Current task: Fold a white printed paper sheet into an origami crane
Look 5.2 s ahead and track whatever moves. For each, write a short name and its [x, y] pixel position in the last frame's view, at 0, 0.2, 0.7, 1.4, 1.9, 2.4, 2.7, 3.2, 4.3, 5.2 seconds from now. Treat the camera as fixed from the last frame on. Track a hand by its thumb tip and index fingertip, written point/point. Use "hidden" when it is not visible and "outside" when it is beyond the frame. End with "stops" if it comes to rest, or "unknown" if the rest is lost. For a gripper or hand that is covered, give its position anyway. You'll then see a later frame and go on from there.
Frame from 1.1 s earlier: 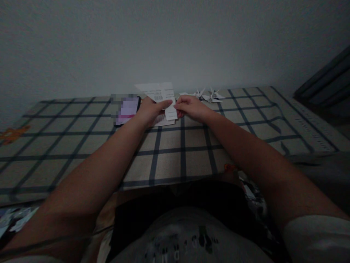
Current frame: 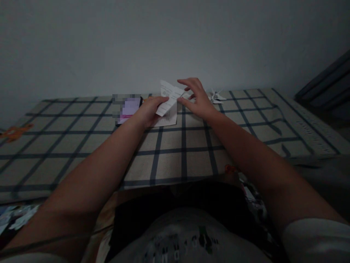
white printed paper sheet: [171, 95] [171, 100] [167, 92] [174, 101] [173, 111] [176, 123] [176, 125] [176, 126] [173, 122] [178, 97]
left hand: [170, 98]/[171, 100] [168, 99]/[167, 100] [152, 79]/[170, 93] [169, 97]/[170, 94] [170, 97]/[171, 99] [175, 108]/[175, 108] [174, 105]/[172, 107] [173, 105]/[170, 107] [169, 100]/[166, 102] [181, 109]/[178, 108]
right hand: [175, 100]/[176, 86] [173, 108]/[173, 102] [174, 100]/[177, 103] [180, 83]/[185, 91] [181, 97]/[184, 100] [177, 106]/[178, 105] [176, 102]/[177, 105] [175, 104]/[176, 107] [177, 105]/[177, 108] [177, 88]/[178, 95]

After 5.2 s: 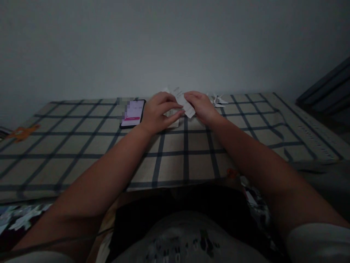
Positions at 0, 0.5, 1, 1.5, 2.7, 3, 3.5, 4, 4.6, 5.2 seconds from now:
white printed paper sheet: [180, 101] [175, 112] [177, 123] [178, 126] [171, 115] [173, 117] [174, 118] [173, 118] [177, 109] [175, 89]
left hand: [183, 113]/[181, 111] [170, 93]/[174, 102] [175, 110]/[175, 112] [176, 110]/[174, 113] [163, 99]/[163, 102] [168, 101]/[166, 103] [169, 103]/[168, 102] [164, 101]/[163, 100] [172, 101]/[170, 104] [166, 93]/[165, 96]
right hand: [179, 92]/[180, 99] [181, 99]/[182, 104] [181, 110]/[182, 113] [180, 109]/[180, 111] [188, 104]/[188, 106] [178, 106]/[180, 109] [178, 107]/[181, 110] [178, 106]/[181, 110] [182, 96]/[183, 100] [188, 84]/[188, 89]

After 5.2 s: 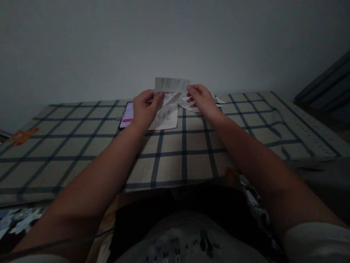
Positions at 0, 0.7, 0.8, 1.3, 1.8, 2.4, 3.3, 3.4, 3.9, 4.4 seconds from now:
white printed paper sheet: [173, 90] [174, 119] [174, 119] [175, 127] [172, 131] [172, 131] [172, 129] [172, 129] stops
left hand: [164, 94]/[163, 97] [170, 96]/[174, 91] [174, 101]/[177, 96] [173, 117]/[178, 112] [176, 117]/[175, 115] [175, 113]/[173, 115] [174, 111]/[173, 114] [175, 111]/[174, 114] [175, 113]/[174, 115] [176, 115]/[174, 116]
right hand: [186, 85]/[186, 90] [178, 103]/[173, 90] [178, 104]/[173, 90] [184, 109]/[176, 100] [183, 116]/[171, 105] [177, 111]/[176, 112] [176, 112]/[175, 110] [176, 113]/[176, 112] stops

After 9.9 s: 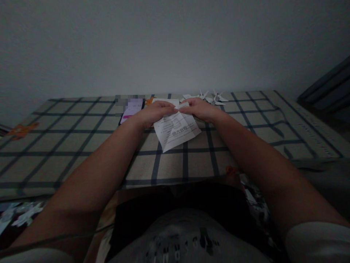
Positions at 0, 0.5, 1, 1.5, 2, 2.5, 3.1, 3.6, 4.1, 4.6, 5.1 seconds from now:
white printed paper sheet: [176, 129] [175, 127] [174, 120] [175, 118] [177, 117] [180, 119] [177, 120] stops
left hand: [178, 113]/[175, 115] [177, 111]/[176, 112] [160, 84]/[175, 98] unknown
right hand: [178, 113]/[177, 111] [179, 112]/[178, 112] [179, 104]/[177, 102] [179, 102]/[177, 102] [179, 101]/[178, 101] [178, 102]/[178, 102] [178, 104]/[179, 105] stops

